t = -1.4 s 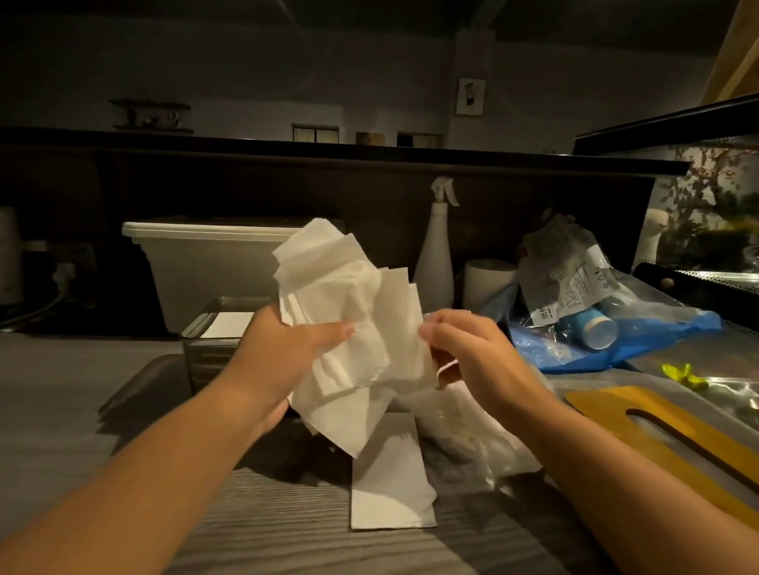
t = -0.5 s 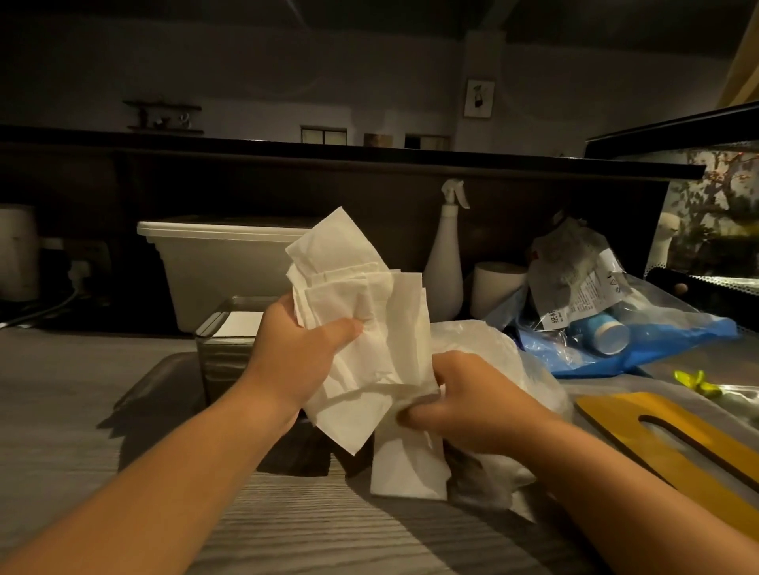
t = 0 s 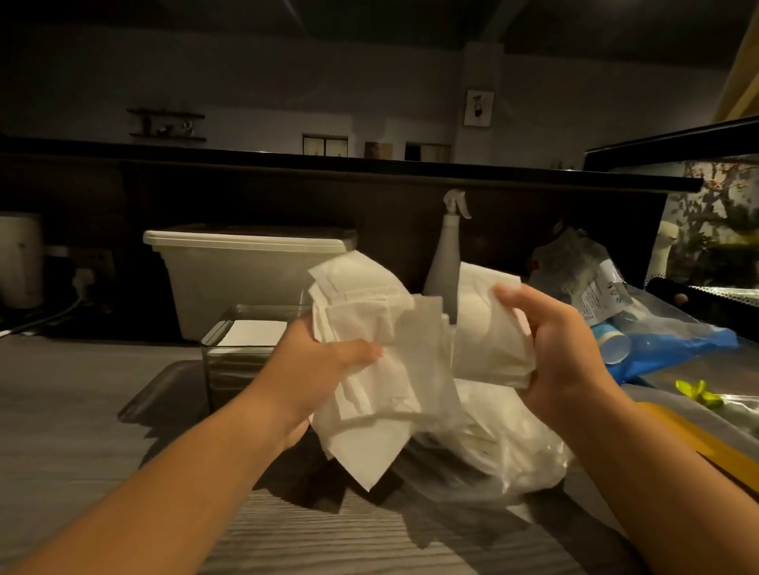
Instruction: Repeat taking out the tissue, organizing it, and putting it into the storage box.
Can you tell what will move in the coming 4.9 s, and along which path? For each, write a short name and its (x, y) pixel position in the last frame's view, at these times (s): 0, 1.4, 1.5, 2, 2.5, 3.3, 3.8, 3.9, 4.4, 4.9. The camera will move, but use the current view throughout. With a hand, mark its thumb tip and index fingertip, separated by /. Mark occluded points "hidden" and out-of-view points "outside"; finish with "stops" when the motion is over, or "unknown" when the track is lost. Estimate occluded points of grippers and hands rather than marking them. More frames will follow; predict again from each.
bunch of white tissues: (377, 362) (403, 401) (405, 396) (407, 404) (405, 396) (383, 348) (387, 347) (387, 349) (382, 344) (392, 358)
left hand: (383, 343)/(374, 316) (393, 360)/(412, 360) (384, 361)/(411, 362) (398, 355)/(432, 348) (406, 369)/(409, 346) (386, 341)/(380, 316) (397, 346)/(389, 324) (398, 346)/(390, 322) (388, 343)/(383, 321) (366, 324)/(405, 335)
right hand: (491, 293)/(476, 292) (427, 333)/(414, 319) (433, 326)/(426, 312) (414, 339)/(419, 329) (391, 360)/(413, 334) (412, 353)/(422, 347) (428, 328)/(446, 305) (429, 328)/(444, 304) (472, 315)/(475, 307) (409, 336)/(416, 329)

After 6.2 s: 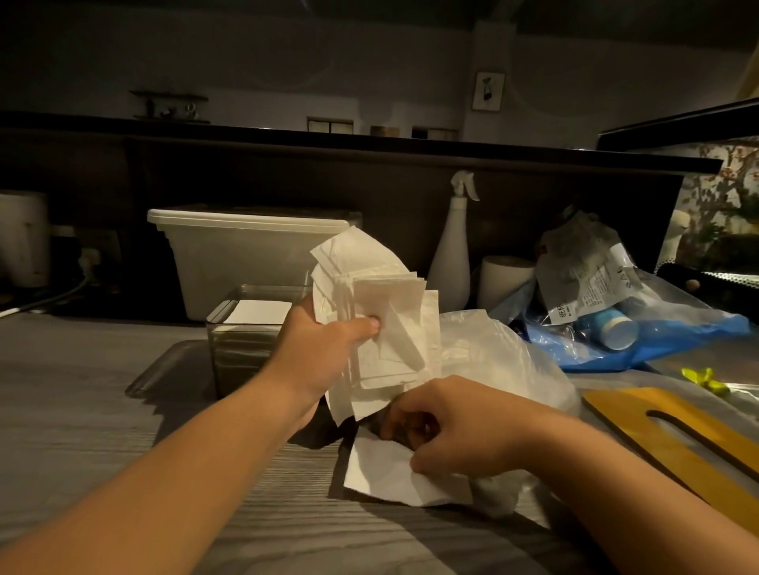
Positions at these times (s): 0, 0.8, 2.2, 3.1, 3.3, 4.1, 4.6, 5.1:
bunch of white tissues: (375, 322) (368, 312) (401, 359) (415, 384) (404, 403) (400, 391) (400, 387) (409, 383)
folded white tissue: (403, 471) (395, 438) hidden hidden hidden hidden hidden hidden
left hand: (377, 317)/(370, 295) (376, 315)/(366, 291) (416, 360)/(413, 318) (408, 360)/(407, 335) (408, 380)/(415, 360) (385, 329)/(405, 348) (397, 333)/(410, 345) (413, 409)/(411, 356)
right hand: (403, 455)/(377, 433) (405, 420)/(389, 396) (409, 348)/(412, 313) (473, 332)/(463, 312) (443, 338)/(434, 320) (425, 331)/(428, 315) (425, 320)/(427, 304) (435, 311)/(443, 297)

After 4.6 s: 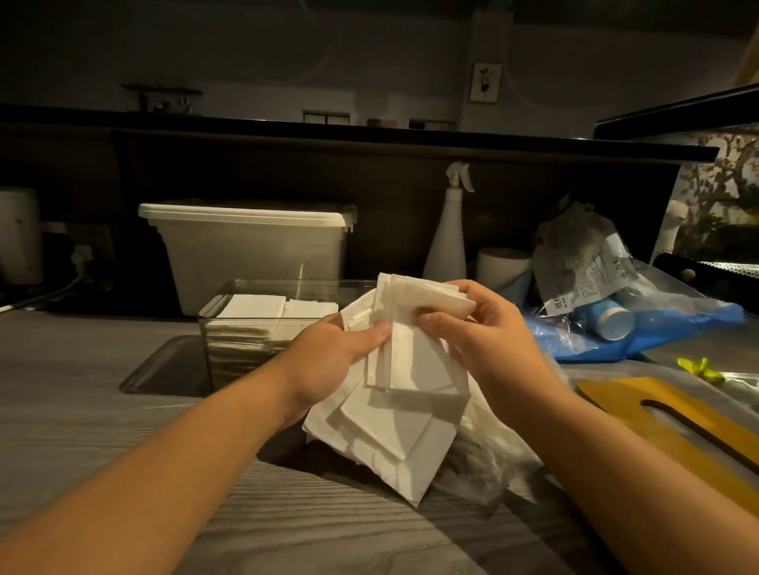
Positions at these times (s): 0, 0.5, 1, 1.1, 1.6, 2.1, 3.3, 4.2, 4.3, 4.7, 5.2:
bunch of white tissues: (394, 379) (403, 375) (406, 324) (396, 326) (392, 335) (393, 336) (388, 335) (389, 337) (391, 333) (389, 344) (391, 341)
left hand: (391, 325)/(403, 337) (407, 401)/(405, 348) (399, 348)/(373, 303) (397, 343)/(372, 296) (371, 305)/(388, 301) (377, 317)/(389, 302) (358, 293)/(388, 294) (357, 292)/(390, 296) (354, 290)/(387, 293) (350, 270)/(401, 278) (389, 355)/(400, 325)
right hand: (419, 312)/(420, 295) (429, 303)/(436, 288) (481, 286)/(486, 259) (448, 307)/(452, 284) (426, 306)/(432, 293) (424, 316)/(447, 279) (405, 339)/(409, 309) (417, 313)/(425, 301) (429, 309)/(434, 295) (399, 322)/(409, 309) (395, 347)/(398, 302)

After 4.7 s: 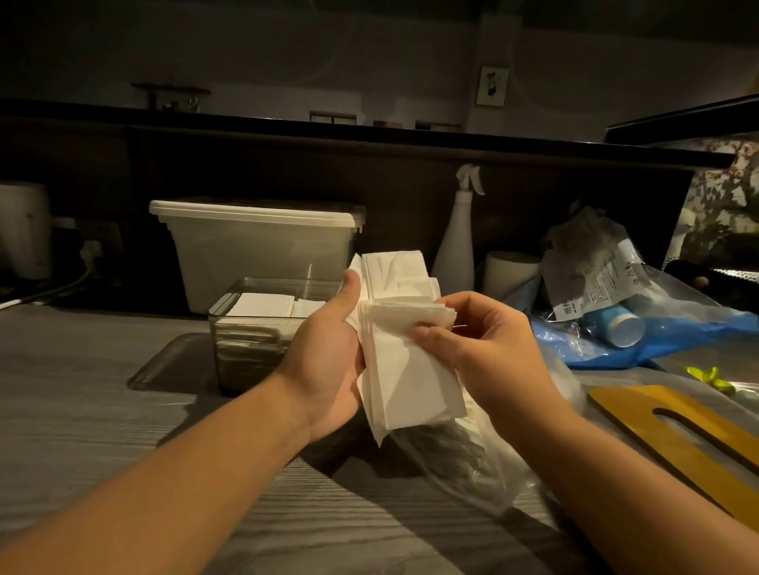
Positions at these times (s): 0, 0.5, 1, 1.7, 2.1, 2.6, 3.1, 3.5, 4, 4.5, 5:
left hand: (363, 271)/(413, 279) (400, 357)/(411, 327) (393, 306)/(412, 304) (399, 357)/(413, 349) (406, 359)/(408, 313) (404, 357)/(401, 311) (404, 358)/(402, 318) (406, 362)/(400, 324) (397, 312)/(414, 323) (377, 298)/(391, 302) (383, 302)/(391, 300)
right hand: (411, 324)/(421, 311) (406, 350)/(410, 304) (410, 351)/(422, 336) (422, 343)/(430, 320) (417, 349)/(424, 305) (416, 348)/(420, 282) (415, 350)/(414, 295) (410, 355)/(401, 319) (427, 343)/(423, 332) (432, 339)/(431, 326) (446, 344)/(433, 323)

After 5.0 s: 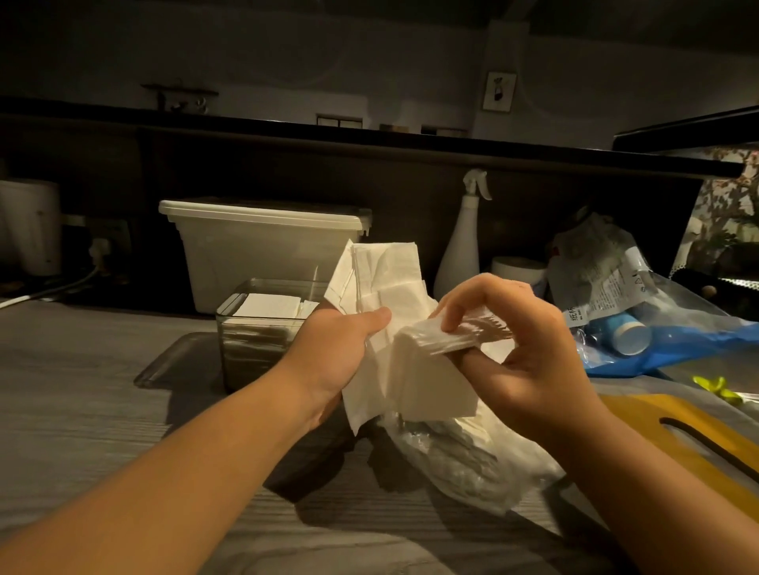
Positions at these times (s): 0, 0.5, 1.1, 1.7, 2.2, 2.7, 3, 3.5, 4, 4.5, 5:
bunch of white tissues: (406, 338) (409, 347) (405, 355) (409, 354) (418, 361) (420, 361) (410, 358) (405, 352) (398, 346) (402, 353) (416, 356)
left hand: (390, 305)/(397, 304) (395, 294)/(427, 307) (384, 294)/(410, 298) (394, 298)/(416, 304) (407, 329)/(413, 315) (422, 333)/(401, 308) (404, 321)/(378, 299) (386, 301)/(382, 274) (365, 290)/(362, 268) (390, 308)/(394, 288) (384, 293)/(381, 283)
right hand: (453, 349)/(440, 328) (417, 351)/(417, 329) (422, 369)/(428, 341) (470, 359)/(459, 338) (474, 354)/(463, 330) (466, 346)/(458, 318) (460, 350)/(449, 324) (446, 358)/(442, 325) (464, 359)/(446, 333) (453, 358)/(425, 300) (474, 364)/(432, 342)

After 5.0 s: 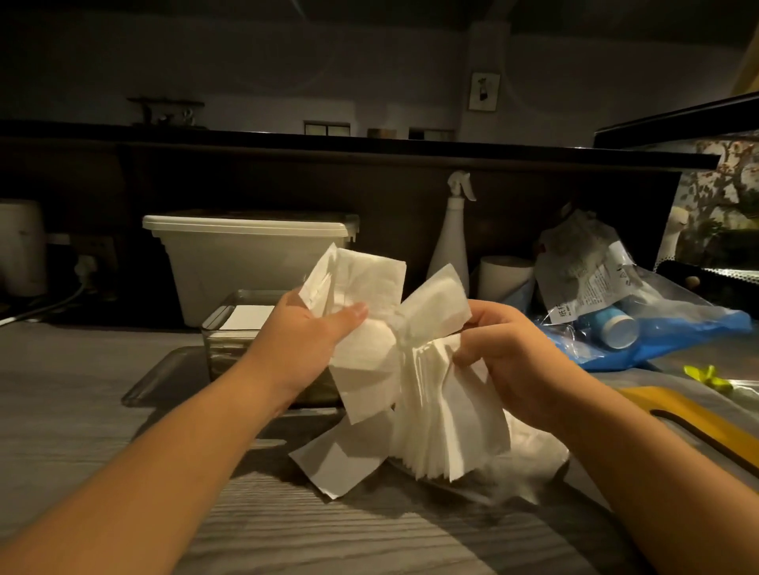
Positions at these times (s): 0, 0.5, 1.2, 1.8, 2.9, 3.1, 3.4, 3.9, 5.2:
bunch of white tissues: (403, 362) (400, 378) (410, 375) (411, 380) (408, 365) (404, 369) (402, 379) (409, 369) (408, 346)
left hand: (369, 300)/(366, 289) (363, 322)/(385, 309) (356, 306)/(385, 301) (370, 295)/(388, 327) (363, 299)/(358, 312) (384, 317)/(380, 326) (391, 330)/(392, 342) (374, 333)/(392, 306) (370, 299)/(358, 264)
right hand: (460, 366)/(418, 346) (417, 364)/(406, 357) (430, 357)/(408, 345) (435, 364)/(414, 355) (458, 346)/(437, 309) (441, 342)/(422, 317) (421, 354)/(409, 293) (442, 342)/(436, 299) (472, 325)/(461, 287)

